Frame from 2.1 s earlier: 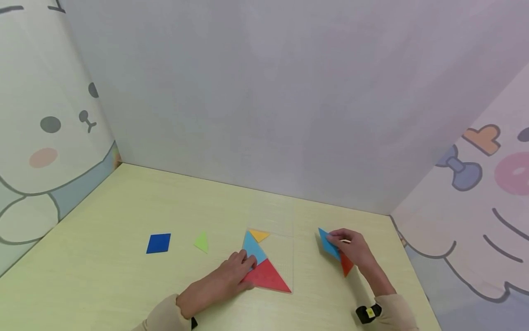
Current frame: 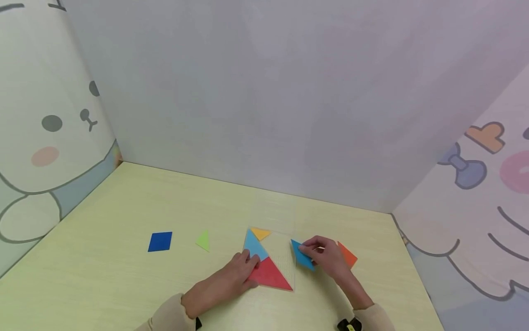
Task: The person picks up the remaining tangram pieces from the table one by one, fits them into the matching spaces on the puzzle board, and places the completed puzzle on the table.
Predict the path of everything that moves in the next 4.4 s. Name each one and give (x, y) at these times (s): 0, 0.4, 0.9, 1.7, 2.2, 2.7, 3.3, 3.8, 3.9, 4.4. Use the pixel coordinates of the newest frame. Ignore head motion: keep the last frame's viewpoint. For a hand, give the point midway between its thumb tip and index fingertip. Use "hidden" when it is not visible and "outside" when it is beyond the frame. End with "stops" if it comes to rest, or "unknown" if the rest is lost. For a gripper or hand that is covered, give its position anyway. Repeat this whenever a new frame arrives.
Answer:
blue parallelogram tangram piece: hidden (297, 258) (292, 262) (288, 265) stops

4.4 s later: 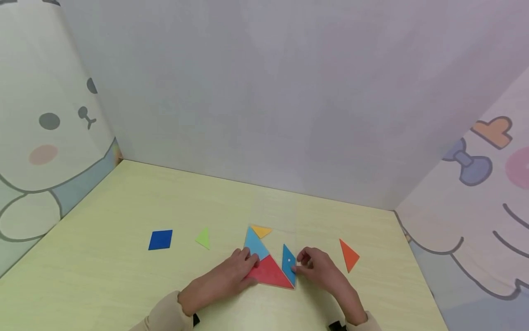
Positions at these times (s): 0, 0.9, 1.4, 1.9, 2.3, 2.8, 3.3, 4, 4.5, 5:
left hand: (256, 280) (241, 262) (231, 256) (222, 254) (215, 251) (200, 243) (188, 241) (178, 241) (168, 240) (161, 238)

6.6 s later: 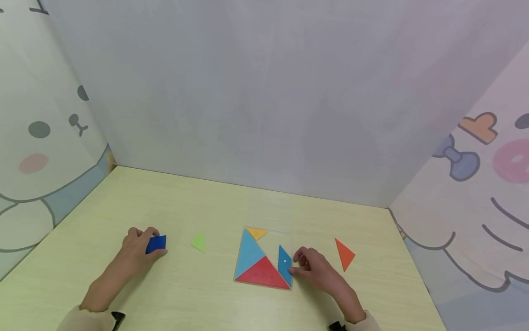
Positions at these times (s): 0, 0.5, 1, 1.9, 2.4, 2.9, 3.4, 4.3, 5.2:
dark blue square tangram piece: (156, 245) (158, 244) (159, 244) (161, 247) (160, 254) (175, 249) (194, 245) (224, 246) (245, 242)
left hand: (156, 245) (158, 245) (159, 246) (161, 244) (161, 248) (176, 243) (195, 240) (226, 241) (247, 238)

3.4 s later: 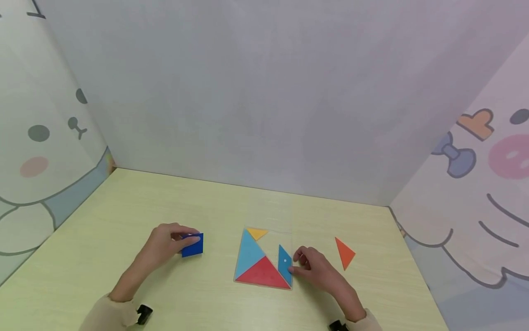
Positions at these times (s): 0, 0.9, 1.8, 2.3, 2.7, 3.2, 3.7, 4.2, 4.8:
dark blue square tangram piece: (193, 245) (223, 245) (243, 242) (248, 242) (253, 240) (258, 239) (262, 239) (265, 238) (268, 242)
left hand: (194, 240) (226, 241) (246, 238) (253, 237) (258, 237) (265, 235) (269, 234) (273, 235) (275, 240)

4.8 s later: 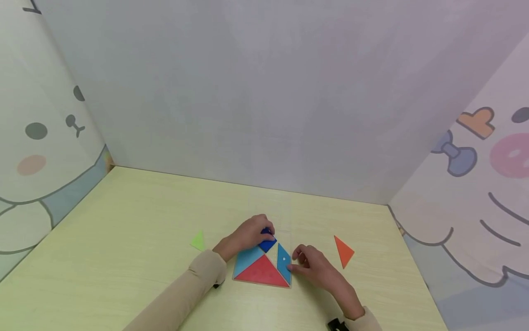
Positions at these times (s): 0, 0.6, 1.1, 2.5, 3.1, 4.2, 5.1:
left hand: (274, 239) (274, 243) (274, 244) (272, 246) (268, 243) (253, 241) (237, 239)

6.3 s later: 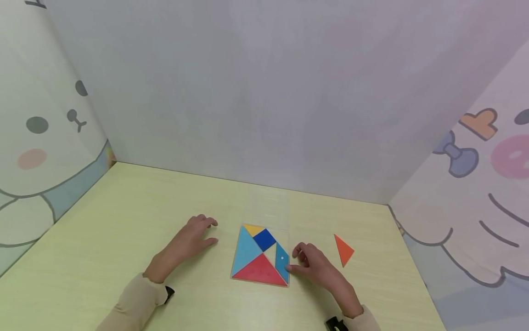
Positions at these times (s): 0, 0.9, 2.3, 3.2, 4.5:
small light green triangle tangram piece: hidden (199, 235) (212, 234) (232, 238) (257, 242)
left hand: (213, 237) (199, 241) (207, 238) (230, 238) (256, 241)

